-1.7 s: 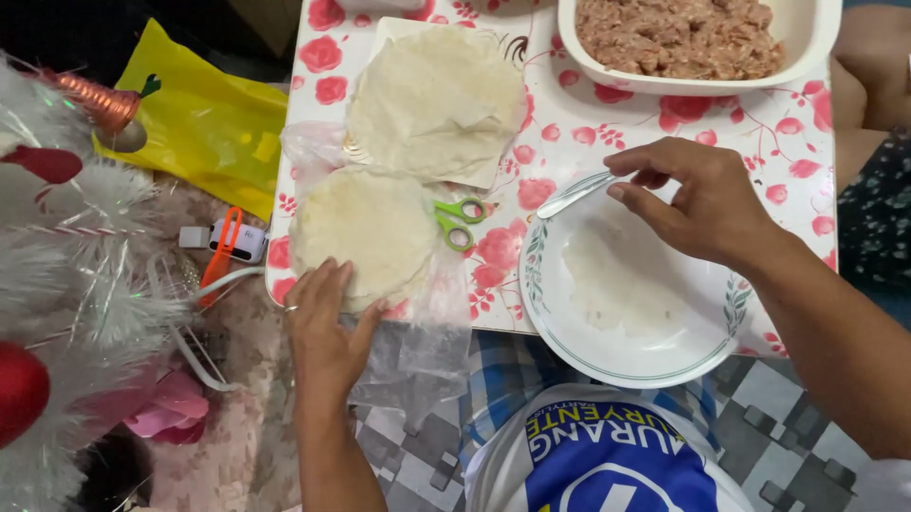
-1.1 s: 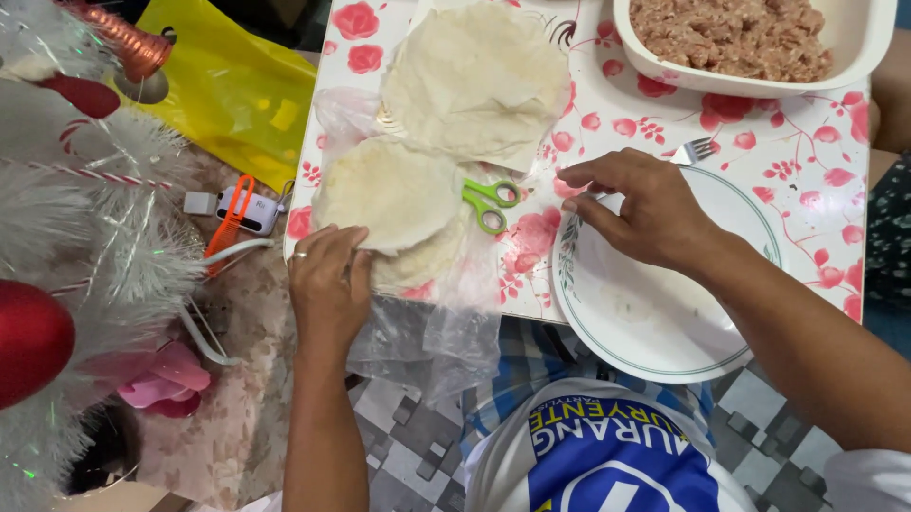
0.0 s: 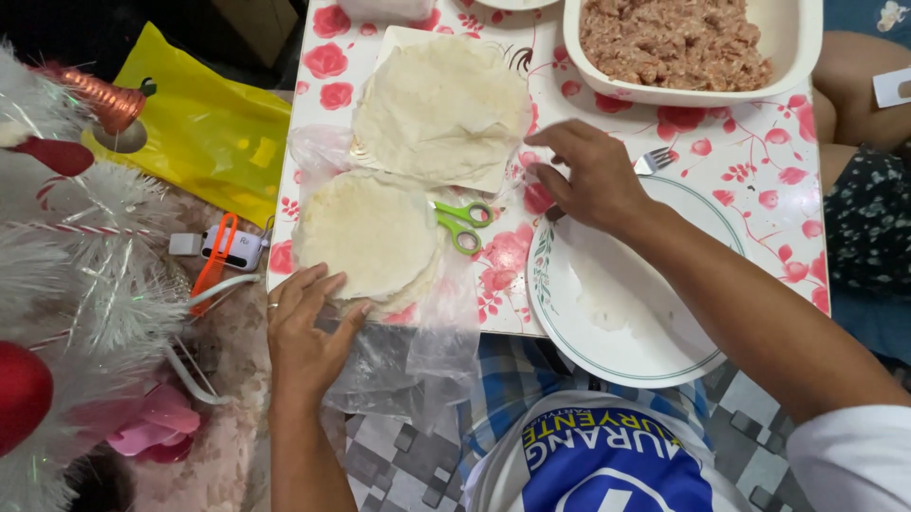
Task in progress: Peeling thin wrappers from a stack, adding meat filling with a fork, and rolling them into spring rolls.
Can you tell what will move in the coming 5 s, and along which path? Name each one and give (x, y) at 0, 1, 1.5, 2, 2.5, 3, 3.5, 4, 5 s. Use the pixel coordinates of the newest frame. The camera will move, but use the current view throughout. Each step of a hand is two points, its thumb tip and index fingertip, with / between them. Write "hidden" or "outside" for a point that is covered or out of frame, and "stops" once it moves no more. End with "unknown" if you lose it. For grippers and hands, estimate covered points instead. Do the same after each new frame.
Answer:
thin translucent wrapper: (621, 284) (621, 284) (621, 284) (621, 284) (621, 284) (626, 278) (575, 260) (448, 107) (448, 109)
pale round wrapper: (444, 104) (438, 102) (446, 97) (462, 96) (435, 108) (435, 108) (435, 108) (435, 108) hidden
cream round wrapper: (367, 236) (367, 236) (367, 236) (367, 236) (367, 236) (367, 236) (367, 236) (367, 236) (345, 226)
left hand: (370, 308)/(343, 279) (367, 225)/(354, 206) (414, 131)/(389, 71) (435, 122)/(421, 63) (339, 285)/(314, 240) (330, 314)/(300, 280) (324, 323)/(297, 290) (330, 317)/(309, 286) (347, 280)/(352, 274)
right hand: (534, 164)/(528, 140) (472, 83)/(478, 99) (477, 84)/(479, 94) (481, 118)/(491, 79) (629, 225)/(624, 178) (628, 267)/(638, 212) (565, 218)/(564, 202) (449, 79)/(446, 35) (410, 209)/(405, 216)

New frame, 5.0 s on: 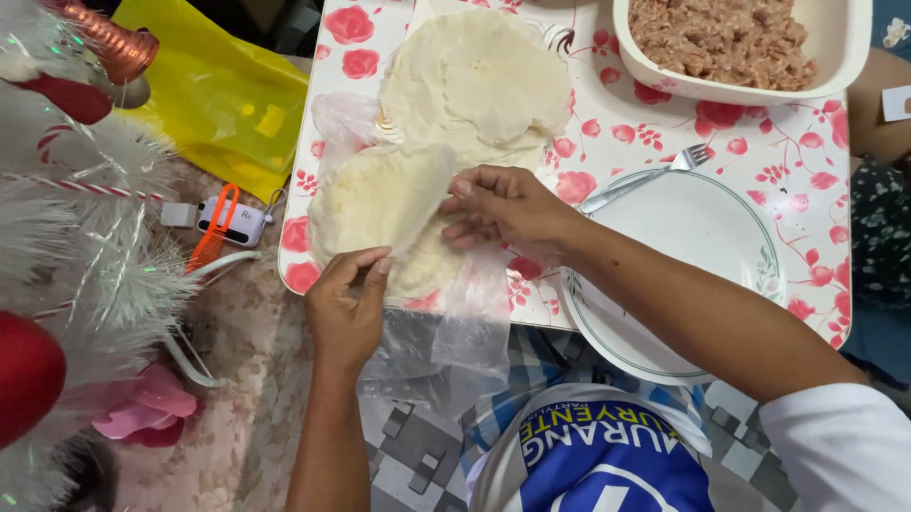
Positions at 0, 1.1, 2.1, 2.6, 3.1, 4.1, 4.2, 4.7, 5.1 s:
cream round wrapper: (382, 199) (377, 204) (386, 198) (379, 193) (404, 177) (400, 173) (400, 174) (416, 192) (460, 127)
left hand: (382, 258)/(388, 252) (417, 265)/(411, 247) (400, 252)/(390, 224) (405, 238)/(398, 214) (407, 219)/(392, 191) (410, 214)/(392, 187) (404, 209)/(388, 181) (381, 203)/(363, 164) (410, 287)/(386, 244)
right hand: (456, 186)/(446, 193) (435, 260)/(430, 194) (441, 251)/(442, 191) (427, 234)/(415, 182) (423, 245)/(424, 198) (431, 210)/(435, 207) (431, 202)/(435, 200) (428, 187)/(433, 160) (482, 110)/(485, 93)

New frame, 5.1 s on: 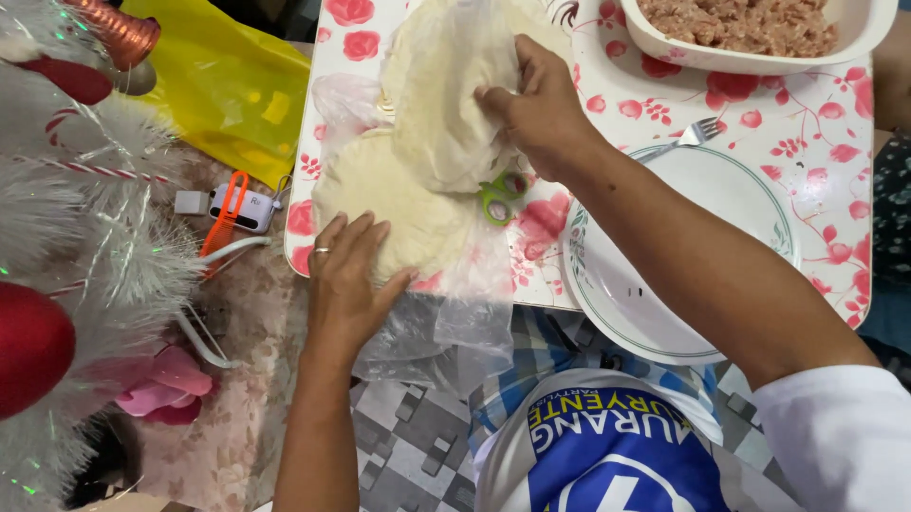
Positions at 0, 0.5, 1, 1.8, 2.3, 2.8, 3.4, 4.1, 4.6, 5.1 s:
green-handled scissors: (492, 192) (492, 192) (492, 192) (500, 181) (494, 180) (493, 168) stops
cream round wrapper: (455, 107) (465, 110) (466, 105) (495, 63) (419, 48) (511, 51) (508, 59) (507, 46) stops
thin round wrapper: (391, 206) (391, 206) (391, 206) (401, 200) (392, 200) (388, 199) (399, 198) (384, 180) (353, 152) (290, 144)
left hand: (411, 270)/(385, 227) (441, 254)/(403, 216) (415, 229)/(410, 212) (399, 218)/(400, 201) (406, 229)/(406, 208) (405, 237)/(410, 223) (371, 204)/(376, 188) (354, 184)/(347, 159) (319, 194)/(325, 166) (256, 144)/(255, 143)
right hand: (477, 88)/(479, 70) (486, 92)/(488, 75) (487, 80)/(487, 58) (497, 9)/outside outside (556, 20)/outside (540, 46)/outside (399, 171)/(387, 155) (382, 148)/(366, 101) (381, 255)/(393, 246)

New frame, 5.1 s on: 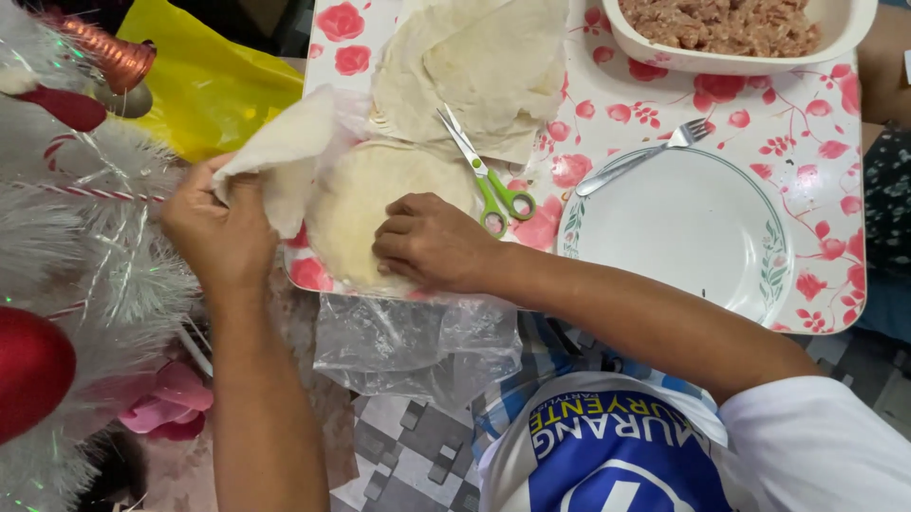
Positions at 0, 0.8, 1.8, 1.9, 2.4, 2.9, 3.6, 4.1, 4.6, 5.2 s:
thin round wrapper: (282, 156) (509, 246) (664, 265) (657, 267) (680, 266) (682, 260) (671, 265) (675, 265) (688, 266) (684, 267)
left hand: (249, 158)/(248, 157) (450, 173)/(447, 186) (649, 289)/(659, 242) (685, 337)/(683, 285) (682, 331)/(684, 299) (669, 315)/(673, 298) (680, 336)/(678, 315) (682, 328)/(681, 320) (696, 329)/(702, 324) (702, 325)/(705, 317)
right hand: (376, 263)/(387, 253) (570, 183)/(543, 202) (710, 285)/(705, 242) (702, 294)/(706, 237) (718, 304)/(724, 233) (714, 299)/(736, 223) (705, 324)/(766, 234) (691, 331)/(760, 237) (704, 322)/(760, 240) (707, 317)/(755, 243)

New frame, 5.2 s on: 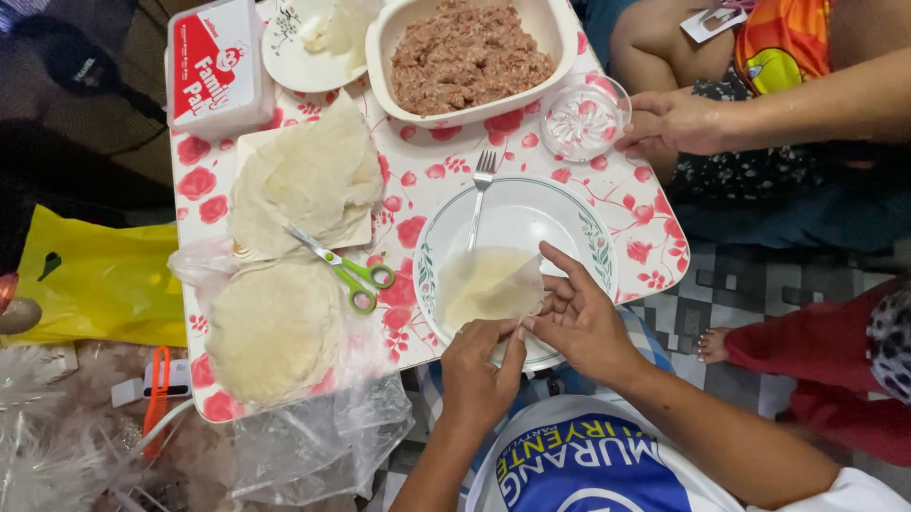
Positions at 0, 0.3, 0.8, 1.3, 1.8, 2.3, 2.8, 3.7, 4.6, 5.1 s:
thin round wrapper: (490, 289) (491, 288) (494, 285) (494, 280) (492, 280) (496, 276) (499, 280) (454, 272) (456, 284) (452, 307)
thin translucent wrapper: hidden hidden hidden hidden hidden hidden hidden (480, 309) (496, 316) (509, 308)
left hand: (517, 332)/(520, 324) (517, 332)/(525, 323) (511, 326)/(517, 317) (497, 314)/(501, 307) (516, 323)/(496, 299) (490, 308)/(491, 301) (480, 300)/(485, 285) (405, 277)/(400, 268) (458, 291)/(439, 264) (418, 287)/(421, 277)
right hand: (526, 323)/(542, 246) (523, 322)/(542, 245) (528, 316)/(542, 244) (531, 315)/(541, 247) (526, 308)/(522, 243) (513, 300)/(520, 240) (497, 302)/(501, 247) (512, 285)/(508, 235) (485, 265)/(472, 225) (494, 250)/(484, 233)

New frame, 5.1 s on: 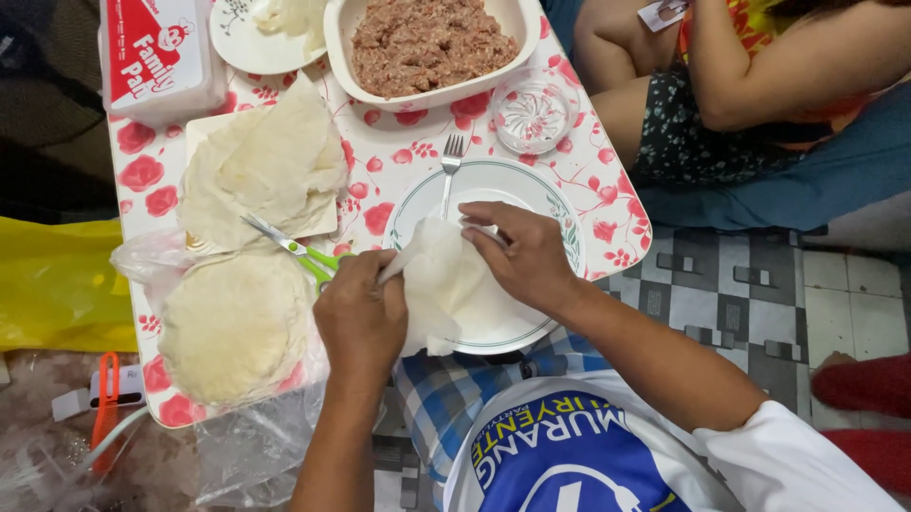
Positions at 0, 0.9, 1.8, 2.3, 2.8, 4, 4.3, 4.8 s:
thin round wrapper: (427, 284) (291, 328) (249, 318) stops
thin translucent wrapper: (484, 284) (482, 263) (520, 271) (517, 267) (544, 270) (471, 243) (467, 242) (462, 257)
left hand: (391, 268)/(393, 258) (240, 311)/(237, 308) (232, 253)/(199, 241) (478, 259)/(480, 209) (501, 260)/(488, 231) (416, 204)/(413, 200) (410, 208)/(408, 203) (407, 214)/(404, 206)
right hand: (467, 227)/(456, 209) (498, 218)/(489, 193) (479, 241)/(457, 235) (496, 220)/(471, 201) (502, 210)/(483, 189) (527, 269)/(508, 252) (524, 276)/(513, 261) (534, 183)/(533, 176)

